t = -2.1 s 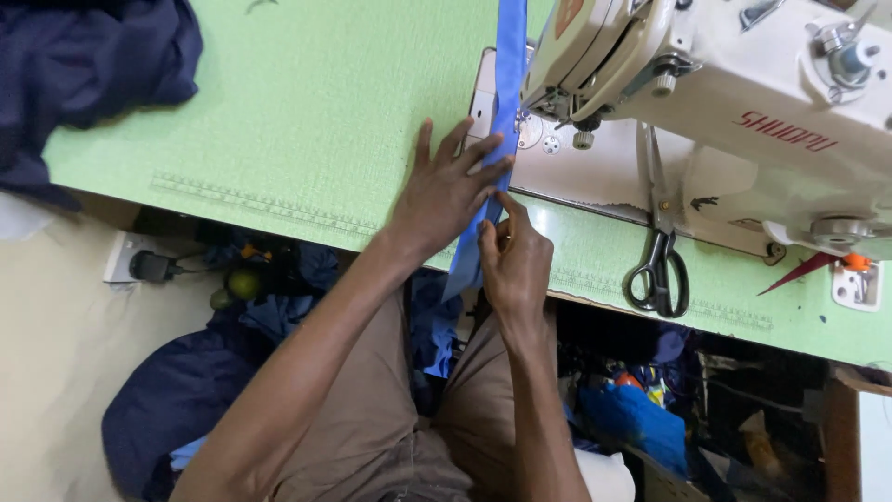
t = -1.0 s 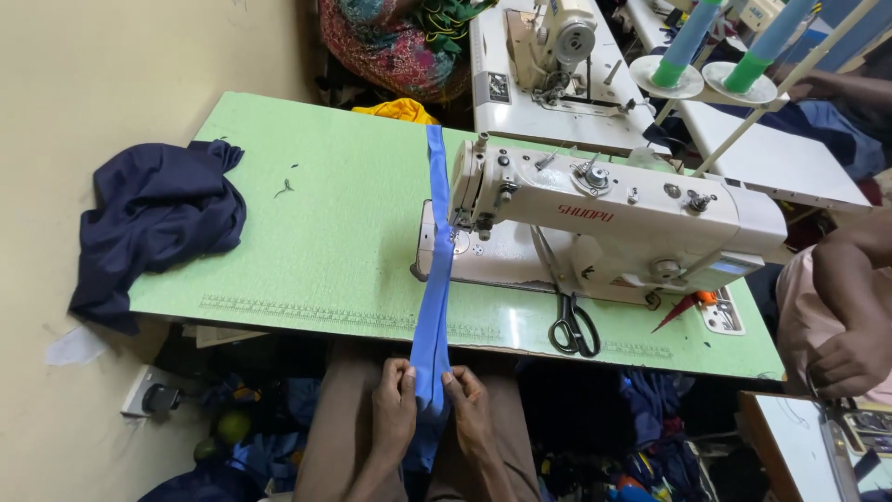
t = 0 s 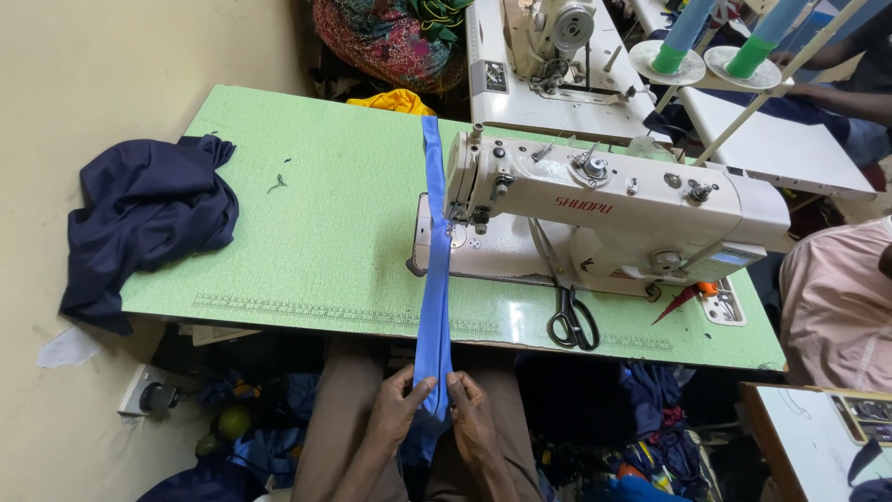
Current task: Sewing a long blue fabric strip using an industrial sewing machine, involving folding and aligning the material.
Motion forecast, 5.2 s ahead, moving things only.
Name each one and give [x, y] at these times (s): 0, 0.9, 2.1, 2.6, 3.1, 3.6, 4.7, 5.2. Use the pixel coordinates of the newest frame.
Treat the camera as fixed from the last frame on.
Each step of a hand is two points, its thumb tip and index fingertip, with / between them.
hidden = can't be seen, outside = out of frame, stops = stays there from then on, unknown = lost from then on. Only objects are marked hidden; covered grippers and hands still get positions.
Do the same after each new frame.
long blue fabric strip: [436, 296] [443, 297] [440, 292] [439, 312] [441, 308] [436, 281] [440, 267] [440, 250]
left hand: [435, 377]/[441, 373] [446, 388]/[448, 388] [432, 323]/[417, 312] [425, 273]/[440, 250] [434, 295]/[447, 262] [434, 263]/[437, 238] [455, 315]/[448, 283] [438, 290]/[453, 265]
right hand: [450, 375]/[442, 388] [431, 399]/[424, 412] [447, 360]/[442, 370] [452, 394]/[447, 405] [447, 394]/[446, 398] [438, 344]/[444, 344] [440, 352]/[445, 329] [440, 301]/[441, 283]

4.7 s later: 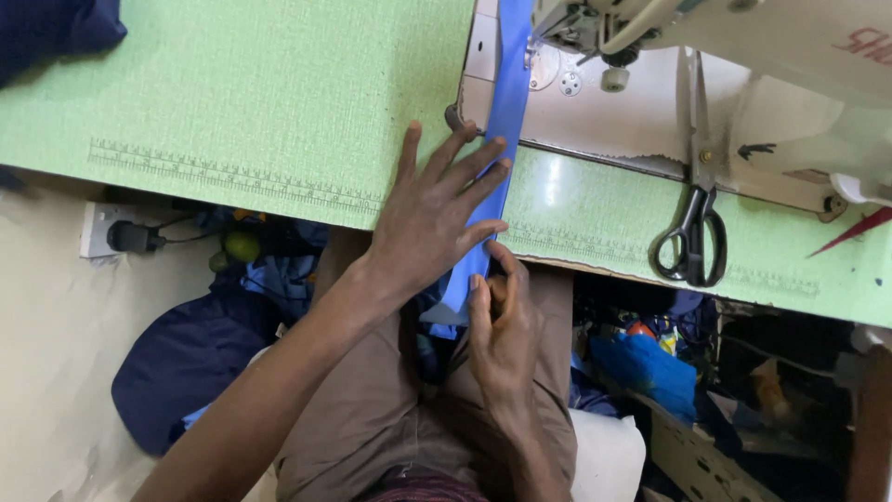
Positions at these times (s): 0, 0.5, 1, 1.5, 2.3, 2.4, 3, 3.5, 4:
long blue fabric strip: [502, 146] [506, 110] [500, 130] [490, 163] [491, 232] [486, 231] [503, 214] [477, 232] [479, 237]
left hand: [513, 228]/[509, 167] [488, 169]/[524, 134] [507, 117]/[522, 93] [444, 298]/[448, 280] [472, 304]/[466, 313] [475, 308]/[469, 310] [482, 319]/[468, 323] [468, 130]/[485, 99] [491, 192]/[514, 138]
right hand: [481, 281]/[493, 246] [492, 200]/[497, 166] [507, 146]/[516, 107] [489, 296]/[489, 287] [495, 312]/[470, 320] [483, 308]/[460, 311] [480, 295]/[475, 300] [487, 327]/[477, 348] [458, 334]/[458, 359]

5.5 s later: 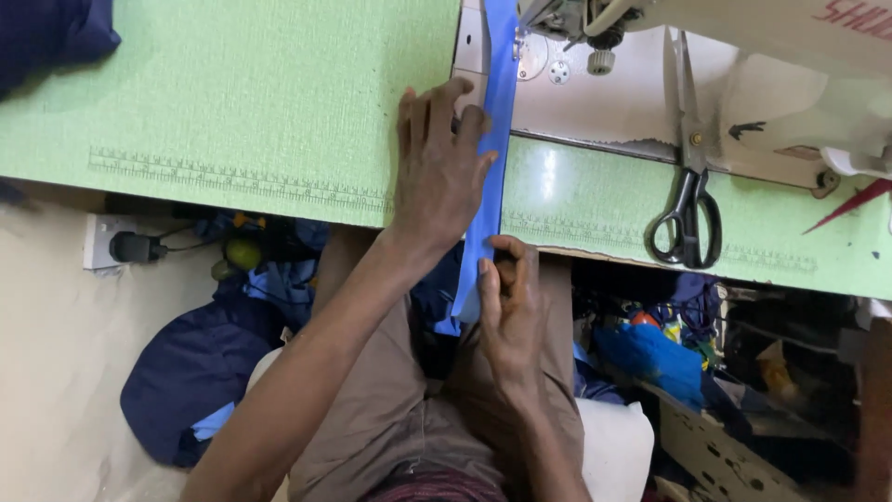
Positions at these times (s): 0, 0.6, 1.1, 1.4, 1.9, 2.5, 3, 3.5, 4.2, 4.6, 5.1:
long blue fabric strip: [492, 167] [490, 151] [490, 121] [496, 95] [489, 143] [487, 195] [483, 234] [495, 204] [496, 219] [482, 227] [487, 165]
left hand: [492, 153]/[489, 120] [479, 167]/[509, 126] [499, 106]/[511, 88] [481, 157]/[499, 127] [458, 276]/[446, 257] [470, 297]/[470, 294] [479, 307]/[475, 301] [487, 313]/[475, 317] [488, 174]/[499, 151] [484, 197]/[511, 161] [484, 112]/[519, 91]
right hand: [488, 261]/[492, 243] [480, 211]/[487, 181] [496, 134]/[498, 104] [496, 188]/[504, 154] [473, 264]/[479, 246] [493, 304]/[485, 316] [471, 305]/[456, 308] [480, 283]/[480, 284] [478, 311]/[476, 333] [464, 318]/[460, 313] [473, 258]/[481, 236]

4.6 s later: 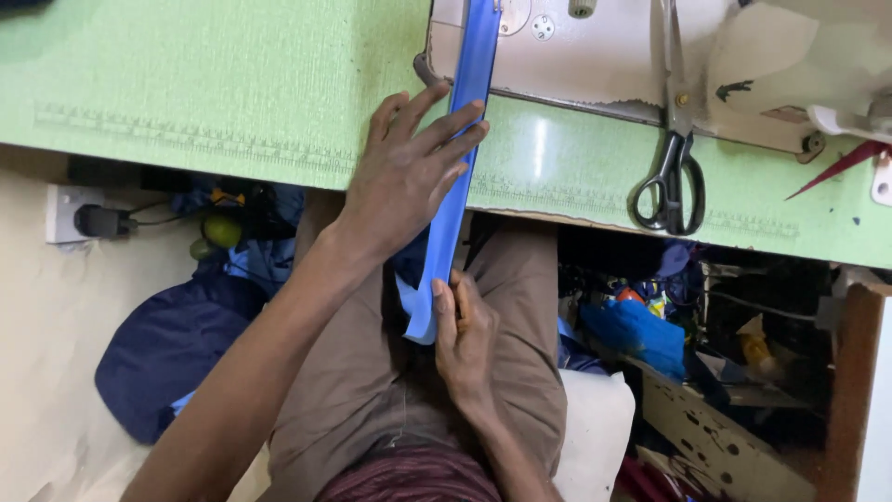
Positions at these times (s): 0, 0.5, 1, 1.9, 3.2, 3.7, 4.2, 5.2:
long blue fabric strip: [457, 188] [464, 125] [467, 98] [471, 80] [458, 180] [466, 167] [463, 190] [447, 151]
left hand: [461, 161]/[488, 121] [461, 70]/[497, 46] [451, 142]/[480, 122] [467, 120]/[488, 91] [458, 266]/[455, 267] [461, 279]/[449, 280] [478, 82]/[468, 36] [461, 107]/[491, 64]
right hand: [441, 284]/[438, 280] [448, 221]/[458, 199] [454, 209]/[465, 176] [469, 166]/[478, 133] [455, 278]/[436, 272] [451, 257]/[447, 259] [464, 288]/[456, 313] [424, 269]/[424, 289]

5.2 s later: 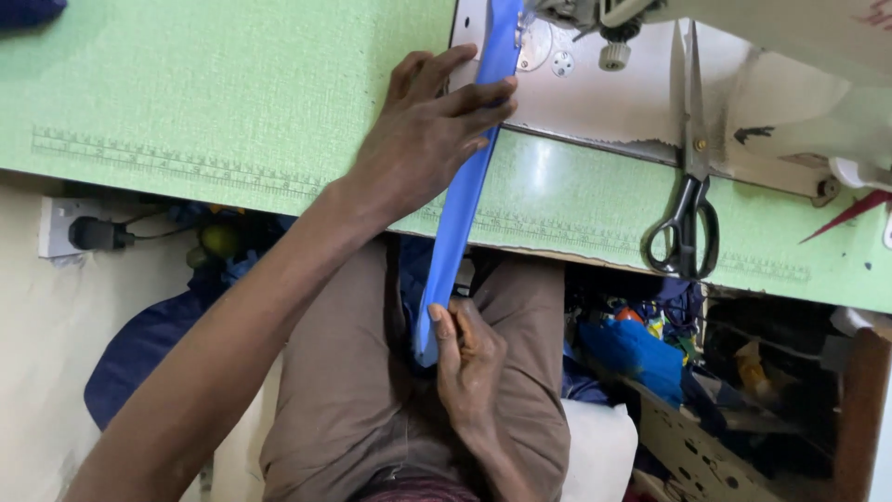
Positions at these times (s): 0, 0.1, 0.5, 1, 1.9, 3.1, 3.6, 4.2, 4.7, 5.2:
long blue fabric strip: [466, 188] [470, 178] [486, 180] [488, 165] [497, 170] [494, 124] [479, 170] [484, 220] [485, 211] [494, 213]
left hand: [480, 142]/[514, 102] [485, 130]/[519, 85] [482, 164]/[512, 139] [487, 127]/[511, 95] [483, 154]/[523, 103] [475, 187]/[485, 163] [449, 268]/[440, 269] [476, 303]/[472, 310] [484, 317]/[473, 322] [479, 263]/[458, 234]
right hand: [438, 310]/[437, 328] [443, 297]/[446, 323] [470, 282]/[468, 300] [480, 262]/[474, 282] [484, 277]/[500, 254] [480, 249]/[497, 218] [462, 276]/[459, 280] [497, 322]/[476, 338] [481, 313]/[464, 310] [497, 301]/[472, 311]

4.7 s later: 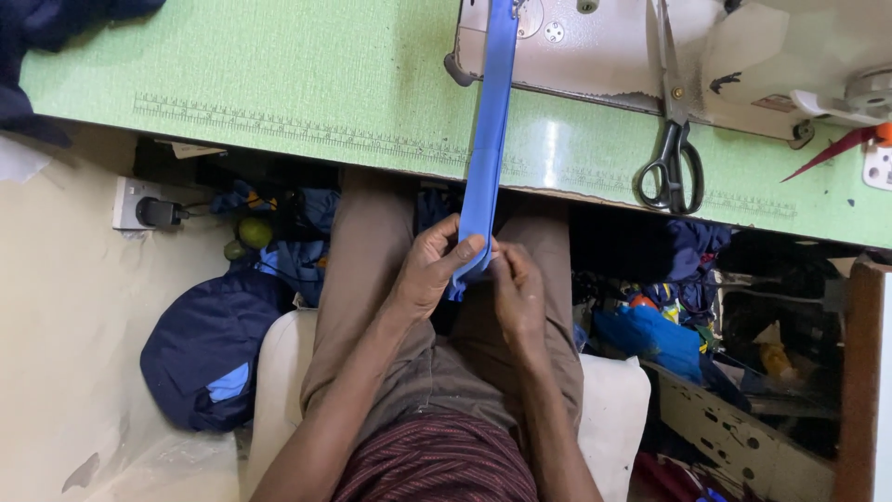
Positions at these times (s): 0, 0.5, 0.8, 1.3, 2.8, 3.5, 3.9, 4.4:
long blue fabric strip: [486, 146] [493, 140] [490, 154] [488, 172] [489, 108] [491, 116] [493, 122] [490, 95]
left hand: [489, 234]/[480, 242] [481, 179]/[464, 165] [478, 120]/[482, 100] [502, 73]/[504, 40] [485, 53]/[478, 19] [489, 74]/[475, 63] [489, 95]/[506, 70] [501, 78]/[508, 22]
right hand: [488, 242]/[473, 242] [499, 215]/[479, 230] [505, 234]/[494, 259] [485, 239]/[482, 266] [490, 181]/[496, 184] [501, 192]/[494, 216] [488, 201]/[498, 188] [488, 139]/[491, 116]

